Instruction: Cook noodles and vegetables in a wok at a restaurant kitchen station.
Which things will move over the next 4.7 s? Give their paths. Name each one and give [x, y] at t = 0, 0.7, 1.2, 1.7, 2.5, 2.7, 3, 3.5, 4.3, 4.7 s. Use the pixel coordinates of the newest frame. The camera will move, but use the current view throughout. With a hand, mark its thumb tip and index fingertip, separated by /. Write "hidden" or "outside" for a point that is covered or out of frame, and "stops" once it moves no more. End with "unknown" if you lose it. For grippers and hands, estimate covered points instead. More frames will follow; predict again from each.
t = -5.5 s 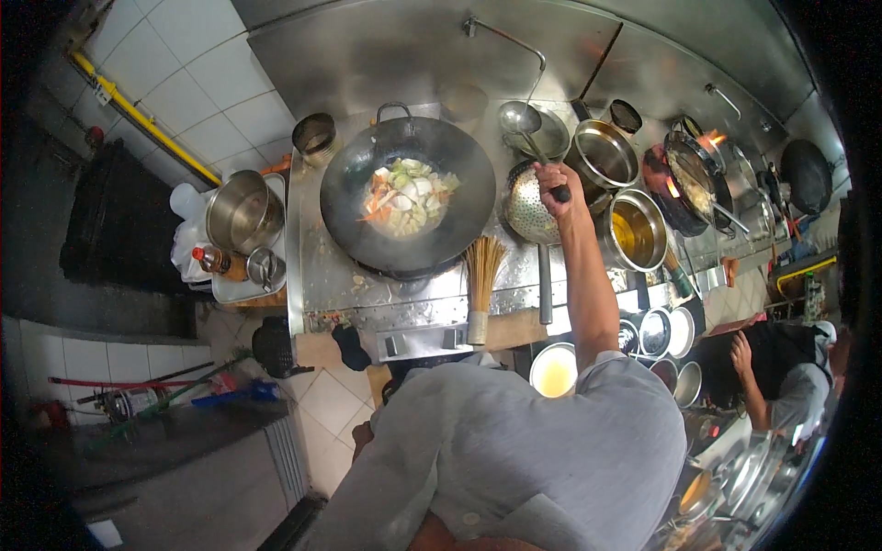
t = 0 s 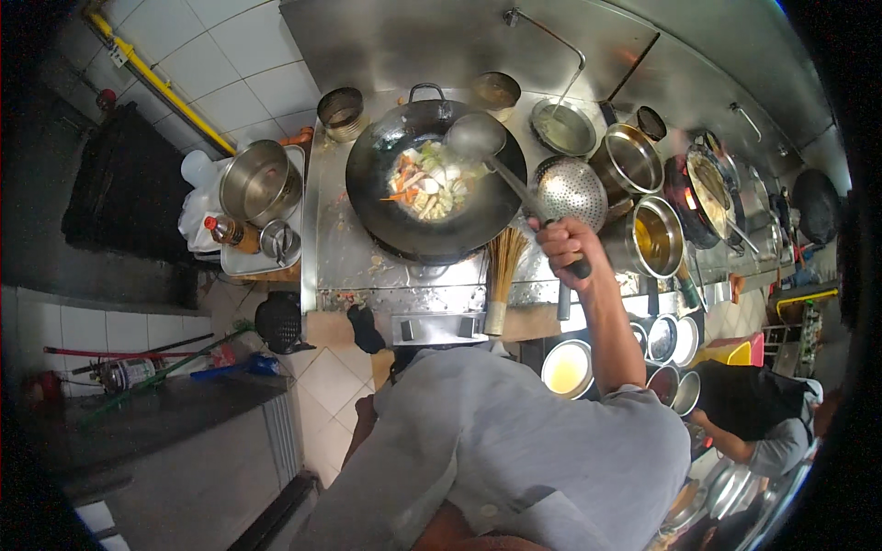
long steel ladle: [513, 182] [570, 147] [566, 150] [566, 148] [568, 149] [569, 149] [571, 150] [545, 166] [605, 100] [506, 237]
right hand: [554, 226]/[538, 222] [575, 174]/[568, 170] [581, 165]/[567, 161] [581, 164]/[566, 159] [583, 165]/[571, 161] [584, 165]/[570, 160] [587, 168]/[572, 163] [582, 219]/[567, 212] [592, 166]/[594, 153] [504, 309]/[519, 280]

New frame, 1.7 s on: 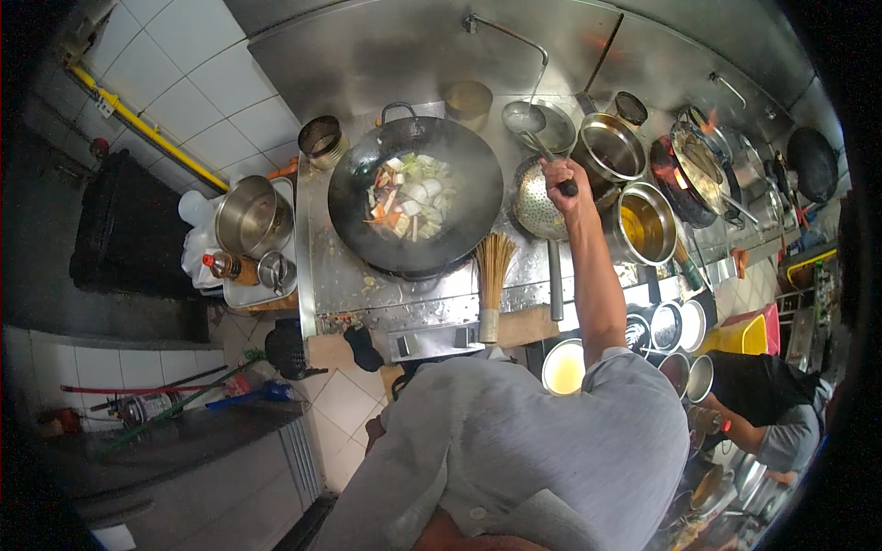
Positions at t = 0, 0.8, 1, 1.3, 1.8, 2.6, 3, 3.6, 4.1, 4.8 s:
long steel ladle: [540, 146] [542, 146] [542, 146] [544, 147] [512, 168] [571, 90] [488, 244] [596, 404] [597, 397] [613, 410]
right hand: [557, 160]/[542, 157] [559, 160]/[547, 158] [560, 160]/[546, 157] [562, 163]/[547, 160] [557, 217]/[540, 211] [567, 160]/[568, 146] [494, 315]/[507, 285] [532, 442]/[565, 430] [535, 441]/[563, 426] [567, 452]/[581, 436]

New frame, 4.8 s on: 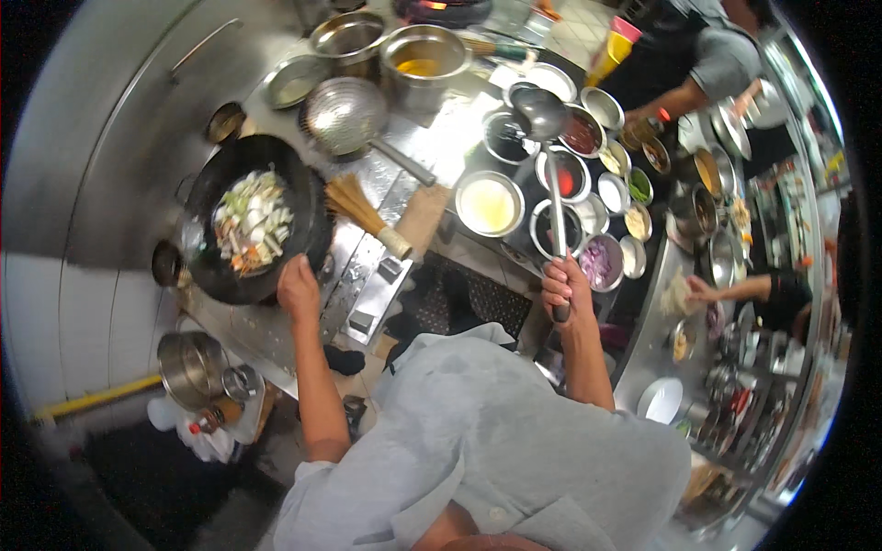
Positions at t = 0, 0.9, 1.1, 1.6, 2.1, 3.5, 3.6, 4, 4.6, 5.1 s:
long steel ladle: [554, 193] [313, 217] [316, 210] [382, 201] [539, 235] [582, 241] [592, 239] [590, 236] [590, 244] [608, 248]
small metal seasoning spoon: hidden hidden hidden [596, 219] [605, 220] [662, 245] [655, 260] [638, 272] [639, 280] [675, 246]
left hand: [302, 259]/[301, 256] [322, 258]/[315, 256] [372, 254]/[367, 251] [395, 275]/[387, 276] [534, 302]/[520, 300] [558, 289]/[548, 287] [565, 286]/[556, 284] [567, 280]/[556, 278] [567, 283]/[556, 279] [586, 284]/[576, 282]
right hand: [558, 260]/[555, 237] [385, 281]/[371, 245] [394, 295]/[379, 280] [614, 248]/[615, 251] [608, 225]/[608, 223] [660, 265]/[660, 264] [653, 275]/[654, 274] [639, 290]/[637, 290] [642, 298]/[638, 296] [668, 266]/[669, 265]

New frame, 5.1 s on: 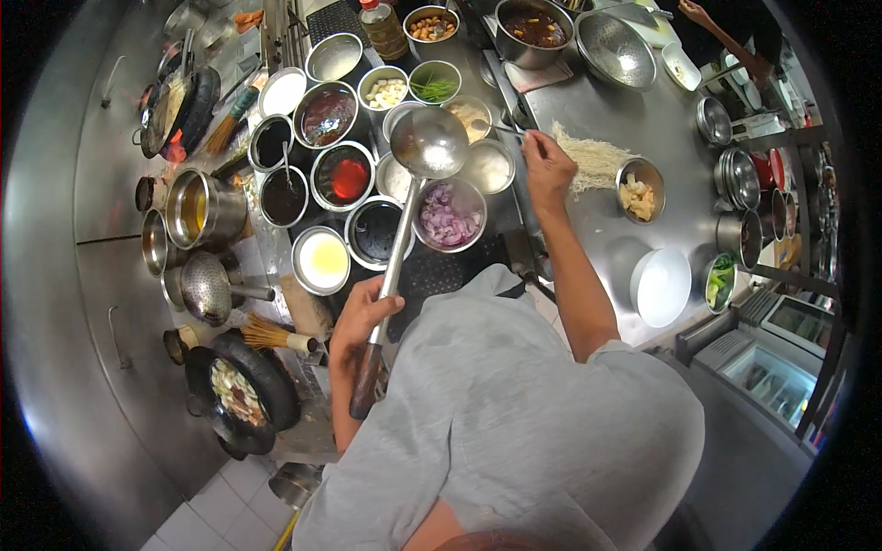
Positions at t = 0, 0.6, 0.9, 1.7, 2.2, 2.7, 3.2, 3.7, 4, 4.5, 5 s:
long steel ladle: [404, 231] [368, 227] [374, 224] [396, 219] [256, 320] [232, 373] [248, 375] [246, 279] [295, 190] [387, 190] [501, 163]
small metal seasoning spoon: [496, 128] [481, 131] [485, 132] [501, 161] [502, 182] stops
left hand: [399, 303]/[393, 304] [378, 294]/[374, 296] [380, 288]/[376, 292] [399, 287]/[396, 287] [297, 335]/[304, 334] [269, 385]/[277, 391] [270, 387]/[280, 394] [294, 416]/[284, 424] [334, 375]/[331, 371] [545, 213]/[555, 183] [579, 181]/[596, 131]
right hand: [527, 139]/[530, 133] [508, 131]/[507, 130] [517, 132]/[513, 133] [524, 161]/[527, 156] [332, 354]/[339, 363] [298, 378]/[281, 367] [310, 375]/[290, 365] [324, 330]/[308, 301] [347, 254]/[336, 222] [441, 321]/[415, 262] [519, 315]/[500, 249]

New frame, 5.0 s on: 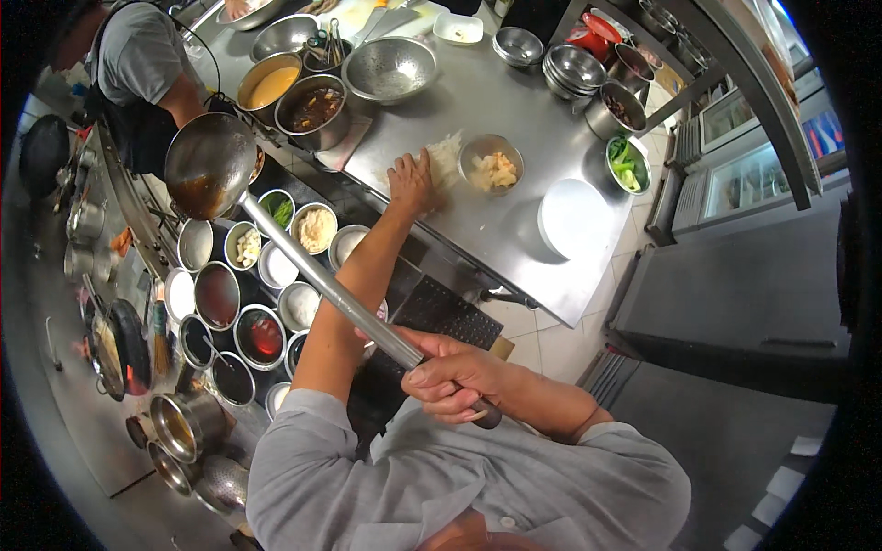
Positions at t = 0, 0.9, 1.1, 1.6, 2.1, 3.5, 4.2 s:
long steel ladle: [314, 273] [245, 382] [232, 449] [243, 497] [235, 387] [232, 346] [212, 362]
bunch of pale noodle-like strands: [441, 165] [293, 378] [267, 513] outside stops
small pale food piece: hidden hidden hidden hidden hidden [238, 184] [309, 145]
left hand: [441, 200]/[423, 148] [322, 404]/[264, 396] [296, 515]/[266, 532] [331, 539]/[323, 545] [392, 504]/[396, 503] [266, 428]/[273, 409] [285, 136]/[312, 110]
right hand: [414, 377]/[370, 333] [407, 445]/[352, 408] [362, 473]/[321, 454] [332, 501]/[324, 514] [288, 413]/[265, 388] [270, 356]/[257, 353] [255, 375]/[262, 370]

